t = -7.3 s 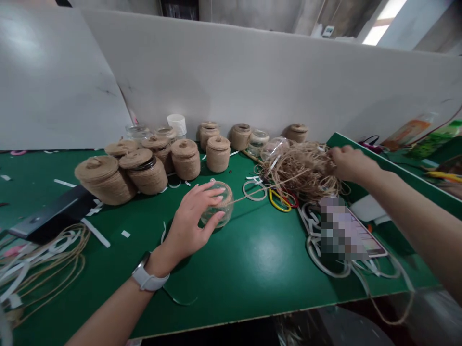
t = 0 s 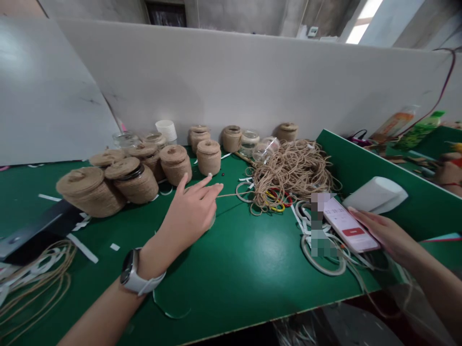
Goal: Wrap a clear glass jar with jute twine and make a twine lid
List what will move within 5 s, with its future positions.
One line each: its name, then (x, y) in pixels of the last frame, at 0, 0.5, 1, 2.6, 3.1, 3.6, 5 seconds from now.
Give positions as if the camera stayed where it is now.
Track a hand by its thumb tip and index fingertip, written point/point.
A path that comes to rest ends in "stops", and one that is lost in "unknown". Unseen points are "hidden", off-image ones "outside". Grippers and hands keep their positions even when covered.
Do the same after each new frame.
clear glass jar: (206, 210) (202, 207) (199, 206) (203, 205) (201, 206) (202, 205) (203, 201)
left hand: (214, 199)/(223, 186) (208, 195)/(210, 184) (213, 203)/(210, 183) (216, 208)/(214, 197) (211, 205)/(218, 196) (209, 205)/(215, 197) (204, 203)/(214, 192)
right hand: (344, 212)/(341, 213) (348, 220)/(343, 213) (357, 234)/(344, 212) (348, 215)/(342, 210) (338, 216)/(337, 208) (354, 233)/(341, 210) (346, 215)/(343, 212)

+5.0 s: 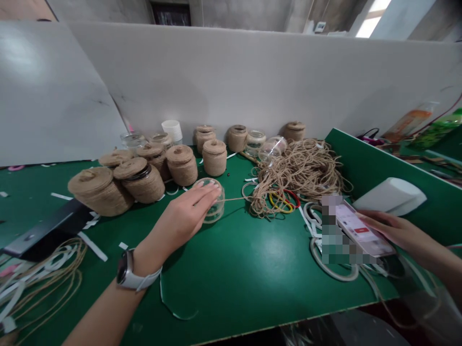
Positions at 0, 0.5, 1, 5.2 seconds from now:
right hand: (358, 217)/(355, 214) (358, 210)/(356, 216) (338, 197)/(336, 207) (338, 221)/(356, 227)

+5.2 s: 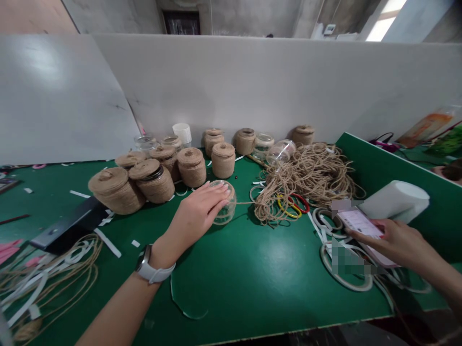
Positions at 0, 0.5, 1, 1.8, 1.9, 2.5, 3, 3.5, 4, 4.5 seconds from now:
clear glass jar: (222, 203) (223, 203) (220, 203) (218, 204) (219, 206) (206, 210) (210, 207) (209, 204) (211, 198) (211, 200)
jute twine strand: (249, 203) (247, 203) (236, 201) (233, 205) (235, 206) (221, 204) (226, 203) (227, 199) (229, 198) (250, 186)
left hand: (227, 203)/(235, 193) (230, 205)/(233, 197) (222, 195)/(221, 205) (225, 188)/(229, 189) (232, 180)/(226, 190) (223, 186)/(218, 197) (216, 211)/(218, 189) (213, 212)/(221, 180) (211, 198)/(218, 204) (204, 199)/(219, 195)
right hand: (350, 227)/(370, 234) (246, 212)/(248, 202) (231, 201)/(239, 207) (229, 207)/(237, 215) (231, 209)/(236, 218) (216, 213)/(229, 212) (222, 208)/(229, 208) (224, 202)/(233, 204) (225, 200)/(232, 200) (254, 181)/(267, 181)

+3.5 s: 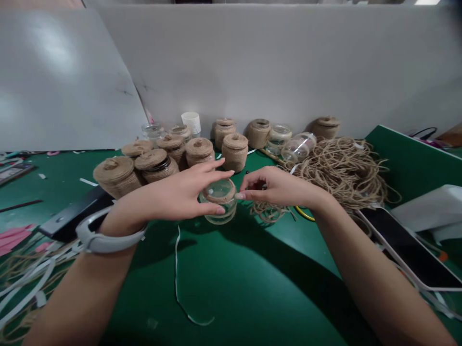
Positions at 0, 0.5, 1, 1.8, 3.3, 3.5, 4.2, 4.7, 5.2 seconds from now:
clear glass jar: (219, 200) (222, 194) (221, 195) (222, 195) (229, 188) stops
jute twine strand: (240, 196) (242, 194) (264, 182) (241, 192) (246, 183) stops
left hand: (224, 209)/(233, 173) (222, 193)/(229, 200) (213, 194)/(231, 190) (222, 201)/(237, 188) (220, 189)/(238, 181) (229, 195)/(236, 183) (233, 191)/(239, 181) (224, 190)/(238, 186) (238, 197)/(231, 186)
right hand: (237, 199)/(246, 202) (238, 197)/(244, 197) (269, 176)/(283, 177) (233, 193)/(242, 205) (244, 183)/(249, 188) stops

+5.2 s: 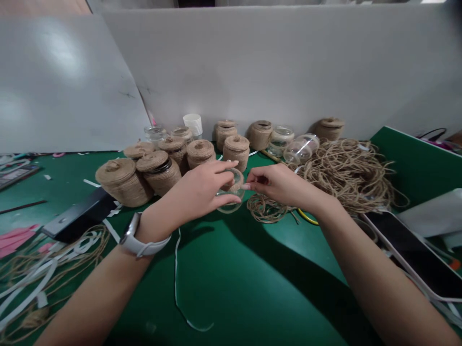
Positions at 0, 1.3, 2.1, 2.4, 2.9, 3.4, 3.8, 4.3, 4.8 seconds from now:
left hand: (238, 200)/(232, 188) (236, 194)/(238, 173) (224, 194)/(238, 180) (222, 194)/(238, 182) (229, 191)/(240, 183) (226, 189)/(237, 183) (233, 179)/(233, 176) (235, 188)/(242, 176) (229, 199)/(239, 185)

